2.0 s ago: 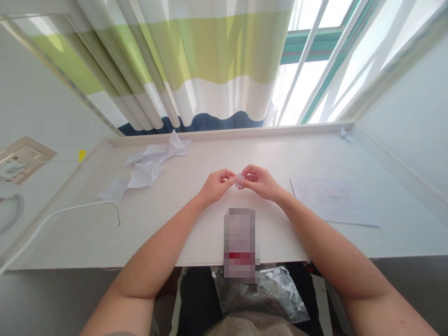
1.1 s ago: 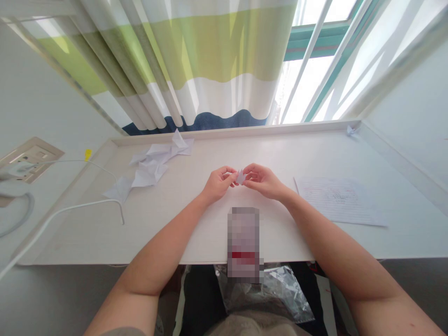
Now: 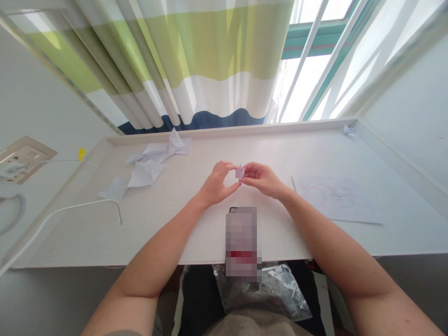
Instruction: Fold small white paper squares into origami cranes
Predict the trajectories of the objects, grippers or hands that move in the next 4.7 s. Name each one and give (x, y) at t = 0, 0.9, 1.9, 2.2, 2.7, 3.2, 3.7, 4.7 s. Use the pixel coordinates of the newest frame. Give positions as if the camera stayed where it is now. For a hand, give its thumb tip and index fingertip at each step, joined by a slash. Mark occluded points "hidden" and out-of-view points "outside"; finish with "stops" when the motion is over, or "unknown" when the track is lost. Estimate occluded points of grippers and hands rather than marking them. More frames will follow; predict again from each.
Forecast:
left hand: (239, 183)/(239, 171) (243, 182)/(239, 175) (238, 171)/(234, 179) stops

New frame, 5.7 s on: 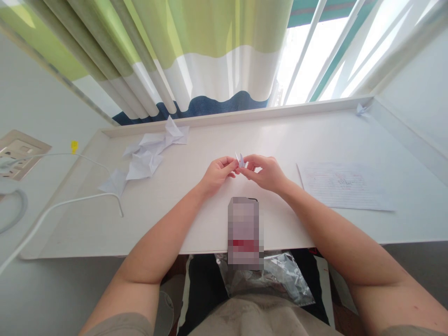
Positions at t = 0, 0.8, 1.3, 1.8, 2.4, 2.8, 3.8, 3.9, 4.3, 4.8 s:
left hand: (241, 160)/(238, 167) (243, 165)/(237, 162) (241, 161)/(238, 162) (234, 154)/(234, 157) (240, 164)/(242, 166) (242, 162)/(244, 165) (244, 162)/(239, 159) (244, 162)/(239, 162) stops
right hand: (235, 170)/(241, 168) (238, 169)/(240, 170) (238, 168)/(242, 167) (242, 167)/(238, 157) (241, 169)/(241, 167) (241, 168)/(245, 167) (240, 162)/(244, 162) (242, 158)/(245, 162) stops

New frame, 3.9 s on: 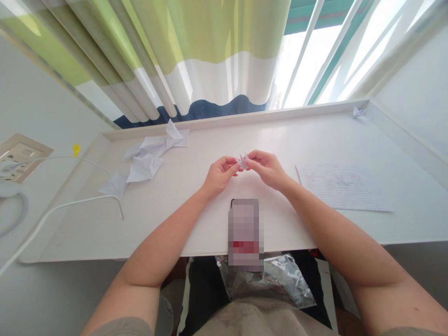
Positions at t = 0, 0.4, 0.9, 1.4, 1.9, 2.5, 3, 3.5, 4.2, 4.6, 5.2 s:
right hand: (242, 160)/(244, 164) (244, 158)/(245, 163) (242, 159)/(245, 164) (248, 153)/(248, 157) (246, 156)/(246, 160) (242, 162)/(241, 148) (243, 161)/(247, 163) (245, 163)/(239, 166) (241, 166)/(237, 165) (242, 170)/(234, 168) (244, 170)/(240, 169)

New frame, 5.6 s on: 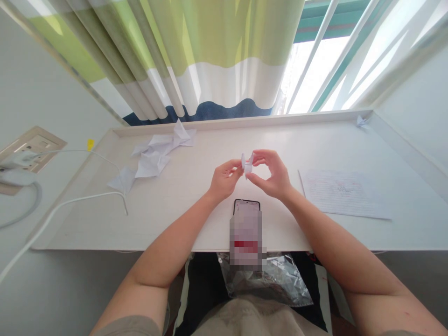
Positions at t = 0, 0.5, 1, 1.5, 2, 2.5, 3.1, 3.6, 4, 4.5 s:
left hand: (248, 166)/(249, 164) (246, 167)/(249, 162) (248, 171)/(245, 163) (246, 171)/(248, 168) (245, 169)/(246, 169) (249, 169)/(246, 172) (248, 167)/(244, 167) (247, 163)/(241, 173) (247, 171)/(243, 172) (243, 161)/(240, 166)
right hand: (246, 174)/(253, 154) (246, 169)/(250, 165) (247, 169)/(251, 166) (247, 170)/(247, 167) (245, 170)/(247, 168) (246, 167)/(250, 172) (245, 167)/(248, 171) (242, 171)/(249, 174) (245, 171)/(251, 175) (248, 174)/(244, 168)

